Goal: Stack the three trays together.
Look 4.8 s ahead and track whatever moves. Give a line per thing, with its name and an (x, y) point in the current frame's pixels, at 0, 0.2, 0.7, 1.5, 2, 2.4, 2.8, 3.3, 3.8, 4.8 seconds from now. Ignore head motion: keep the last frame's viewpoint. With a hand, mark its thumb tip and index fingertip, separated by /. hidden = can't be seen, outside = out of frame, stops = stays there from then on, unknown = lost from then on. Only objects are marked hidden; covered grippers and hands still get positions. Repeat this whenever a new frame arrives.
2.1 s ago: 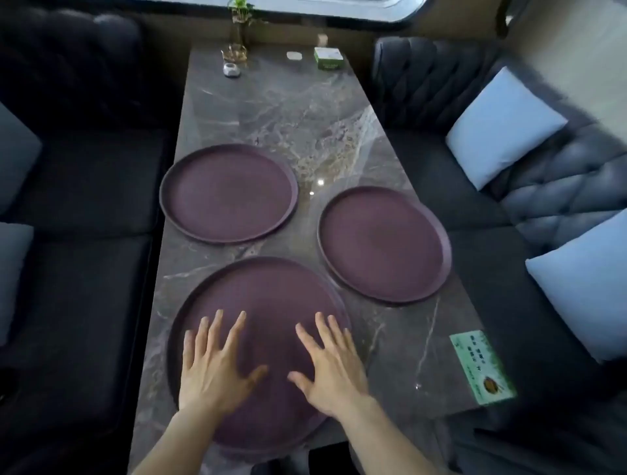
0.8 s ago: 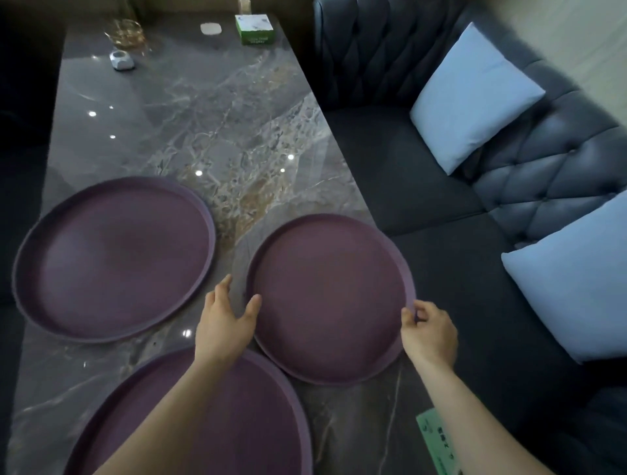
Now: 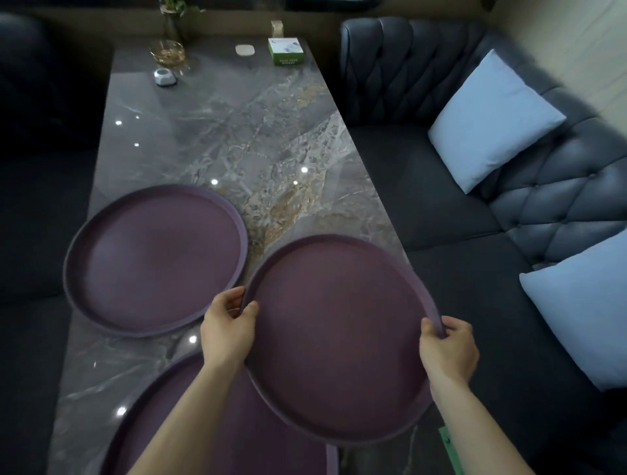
round purple tray: (341, 338) (296, 385) (239, 458) (240, 462) (244, 452) (242, 435) (242, 435) (242, 435) (242, 435) hidden
round purple tray: (156, 260) (156, 260) (156, 260) (156, 260) (156, 260) (156, 260) (156, 260) (170, 267) (199, 389) outside
left hand: (254, 302)/(243, 290) (179, 366)/(176, 353) outside outside outside (70, 424)/(68, 425) (78, 300)/(43, 305) (82, 320)/(52, 302) (75, 465)/(52, 413) outside
right hand: (426, 319)/(441, 321) (390, 371)/(399, 367) (319, 466)/(342, 444) outside/(335, 451) (329, 466)/(337, 431) (313, 377)/(330, 372) (249, 246)/(273, 246) (245, 233)/(264, 231) (305, 378)/(314, 371) outside

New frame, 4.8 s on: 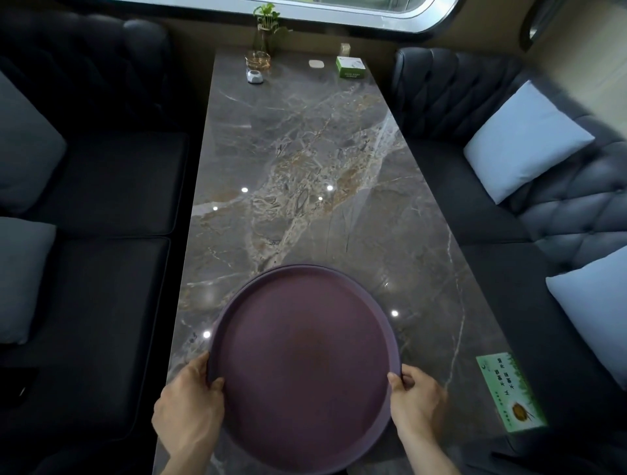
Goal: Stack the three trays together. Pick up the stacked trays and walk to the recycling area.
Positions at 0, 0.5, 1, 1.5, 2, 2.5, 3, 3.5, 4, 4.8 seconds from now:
round purple tray: (305, 368) (304, 362) (304, 363) (301, 360) (261, 226) outside outside hidden hidden hidden
left hand: (225, 379)/(214, 350) (225, 374)/(214, 346) (228, 375)/(213, 351) (240, 343)/(211, 336) (166, 211)/(102, 166) unknown
right hand: (391, 375)/(392, 372) (392, 368)/(393, 366) (388, 370)/(394, 364) (366, 353)/(392, 346) (344, 194)/(389, 179) outside unknown

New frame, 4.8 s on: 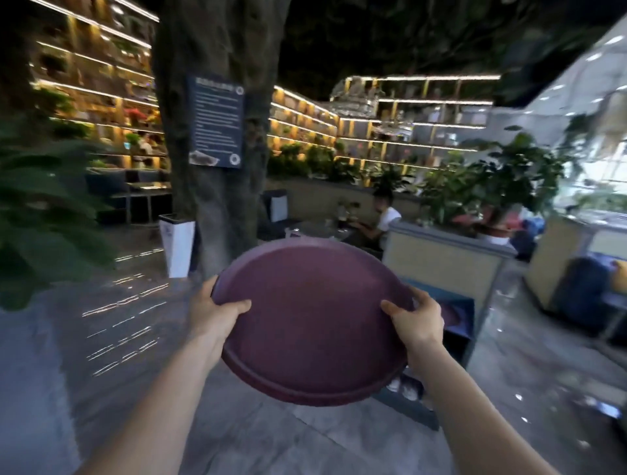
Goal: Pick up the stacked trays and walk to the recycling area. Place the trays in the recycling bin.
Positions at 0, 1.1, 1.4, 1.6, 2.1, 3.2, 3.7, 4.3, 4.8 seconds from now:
round purple tray: (312, 319) (465, 313) (439, 290) (429, 284) (427, 291) (432, 309) stops
left hand: (251, 306)/(235, 281) (428, 289)/(408, 270) (411, 270)/(396, 257) (404, 267)/(392, 255) (407, 277)/(393, 268) (412, 301)/(403, 298) stops
right hand: (380, 301)/(407, 289) (520, 309)/(541, 309) (480, 286)/(497, 288) (465, 283)/(479, 285) (463, 296)/(470, 298) (459, 310)/(467, 313) (459, 313)/(467, 313) stops

